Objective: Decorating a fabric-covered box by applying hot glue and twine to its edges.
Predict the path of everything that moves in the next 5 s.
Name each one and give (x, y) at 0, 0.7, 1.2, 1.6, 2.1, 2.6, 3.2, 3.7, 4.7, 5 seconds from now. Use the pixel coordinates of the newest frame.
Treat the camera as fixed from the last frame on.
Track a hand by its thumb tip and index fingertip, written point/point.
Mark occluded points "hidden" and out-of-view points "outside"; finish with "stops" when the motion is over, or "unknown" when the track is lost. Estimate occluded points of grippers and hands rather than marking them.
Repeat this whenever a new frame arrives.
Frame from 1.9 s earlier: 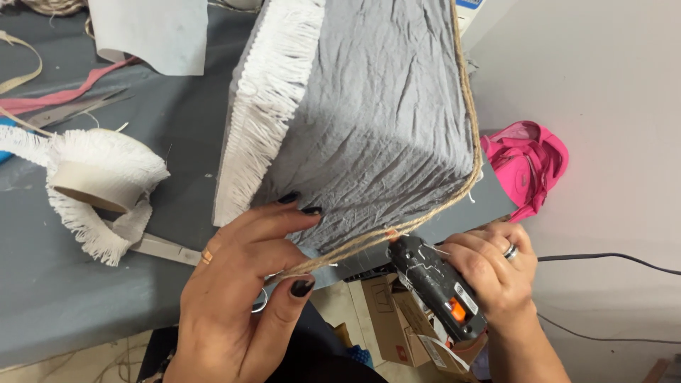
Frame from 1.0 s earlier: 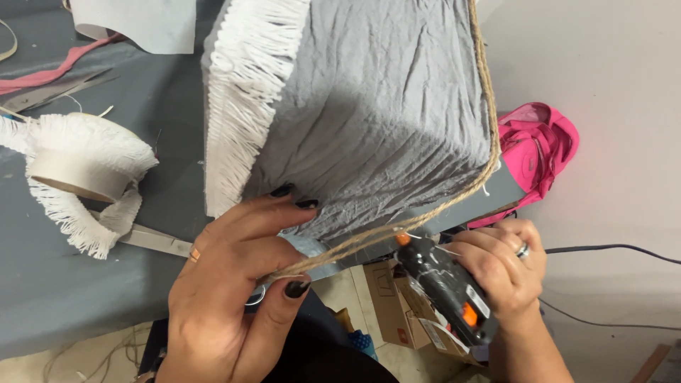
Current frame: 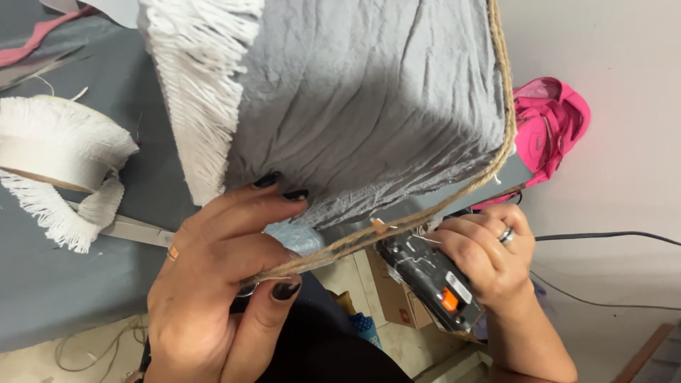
black hot glue gun: (428, 277) (426, 279) (417, 270) (416, 274) (415, 269) (416, 281) (409, 275) (410, 270) (403, 273) (405, 267)
right hand: (444, 240)/(434, 233) (443, 241)/(433, 236) (439, 238)/(428, 231) (434, 242)/(426, 238) (431, 235)/(424, 230) (432, 252)/(421, 244) (428, 236)/(424, 241) (435, 237)/(427, 237) (426, 238)/(418, 239) (426, 228)/(421, 236)

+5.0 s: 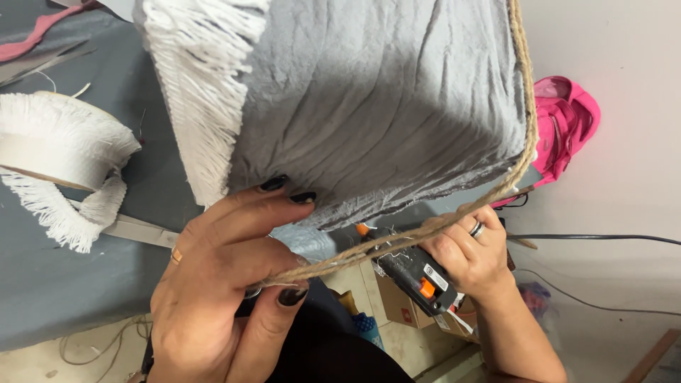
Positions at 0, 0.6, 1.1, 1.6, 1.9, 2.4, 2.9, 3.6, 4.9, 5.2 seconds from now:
black hot glue gun: (411, 269) (416, 278) (407, 274) (399, 275) (395, 275) (395, 276) (417, 272) (412, 272) (506, 272) (499, 277)
jute twine: (472, 207) (471, 206) (476, 206) (477, 211) (477, 212) (475, 209) (468, 211) (472, 200) (449, 162) (450, 158)
left hand: (280, 285)/(297, 263) (278, 285)/(293, 260) (284, 282)/(293, 257) (286, 282)/(299, 258) (286, 284)/(295, 258) (283, 279)/(298, 255) (283, 279)/(300, 258) (287, 286)/(302, 264) (322, 287)/(361, 268) (341, 283)/(377, 257)
right hand: (433, 230)/(427, 237) (433, 242)/(434, 244) (416, 231)/(438, 247) (420, 238)/(418, 243) (421, 235)/(410, 238) (408, 235)/(432, 251) (443, 236)/(437, 236) (436, 232)/(433, 236) (544, 227)/(531, 223) (534, 233)/(521, 231)

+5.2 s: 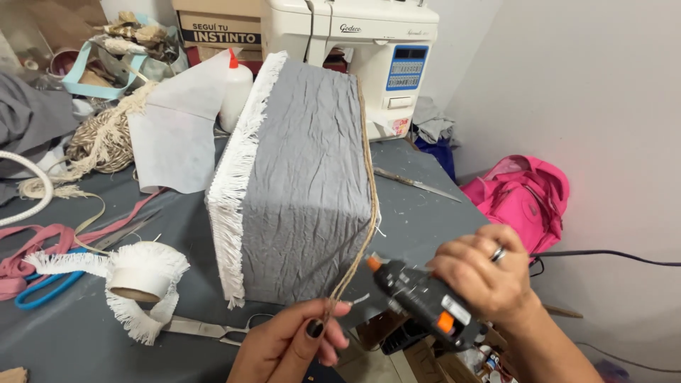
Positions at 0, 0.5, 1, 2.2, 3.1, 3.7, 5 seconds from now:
black hot glue gun: (424, 301) (440, 284) (455, 284) (403, 242) stops
jute twine: (371, 230) (372, 224) (372, 222) (380, 225) (379, 229) (380, 237) (383, 244)
left hand: (315, 322)/(345, 307) (335, 312)/(357, 312) (335, 298)/(354, 328) (377, 330)/(384, 312) (366, 327)/(374, 309) (339, 319)/(346, 310) (343, 311)/(333, 333)
right hand: (434, 265)/(433, 267) (449, 249)/(446, 246) (457, 247)/(451, 244) (385, 209)/(374, 200) (385, 209)/(390, 194) (387, 234)/(384, 236) (388, 240)/(393, 232)

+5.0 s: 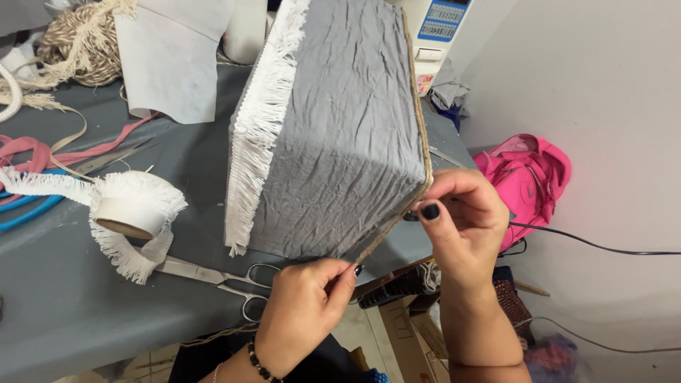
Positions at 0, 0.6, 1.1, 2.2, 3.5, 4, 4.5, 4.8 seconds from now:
left hand: (352, 270)/(339, 291) (347, 268)/(329, 292) (343, 269)/(330, 289) (335, 276)/(318, 294) (325, 329)/(322, 327) (320, 316)/(329, 337) (318, 314)/(328, 332) (318, 316)/(329, 331)
right hand: (428, 203)/(431, 195) (405, 206)/(436, 201) (398, 213)/(432, 208) (378, 235)/(416, 230) (354, 252)/(386, 246) (348, 255)/(379, 251) (336, 267)/(366, 259) (334, 267)/(364, 261)

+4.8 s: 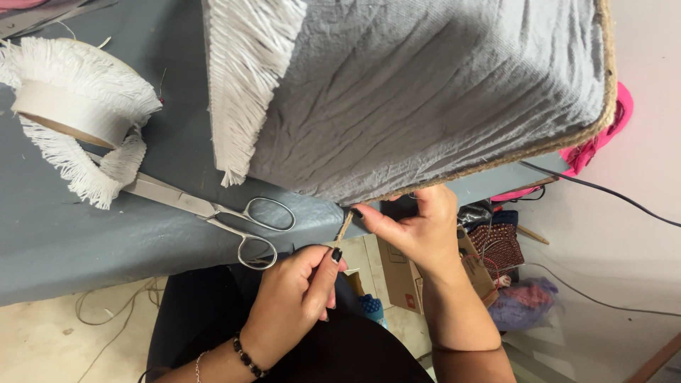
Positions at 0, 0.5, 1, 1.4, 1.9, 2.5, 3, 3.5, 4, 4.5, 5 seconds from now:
jute twine: (511, 156) (512, 157) (487, 151) (457, 132) (453, 118) (521, 141) outside stops
left hand: (334, 260)/(344, 275) (339, 269)/(343, 267) (334, 262)/(340, 250) (329, 269)/(330, 228) (380, 296)/(381, 282) (446, 278)/(496, 223) outside outside outside (639, 147)/outside unknown
right hand: (359, 208)/(397, 206) (353, 208)/(410, 216) (353, 210)/(384, 199) (353, 202)/(385, 194) (362, 198)/(391, 189) (428, 207)/(461, 191) (490, 169)/(539, 171) (533, 139)/(595, 156) (497, 141)/(563, 152) (395, 187)/(427, 158) (567, 142)/(652, 147)

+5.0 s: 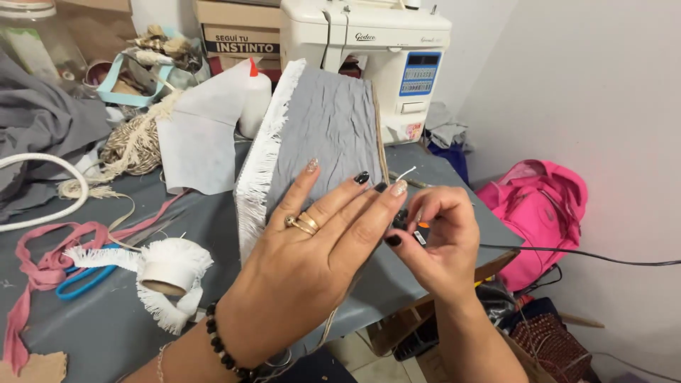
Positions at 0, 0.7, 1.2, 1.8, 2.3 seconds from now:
gray fabric-covered box with white fringe: (314, 170) (314, 170) (320, 201) (349, 164) (311, 209)
left hand: (375, 238)/(394, 190) (174, 245)/(147, 304) (253, 288)/(246, 237) (336, 241)/(306, 117) (271, 78)/(205, 34)
right hand: (390, 229)/(427, 221) (441, 251)/(426, 271) (401, 295)/(354, 253) (484, 270)/(399, 204) (498, 192)/(383, 111)

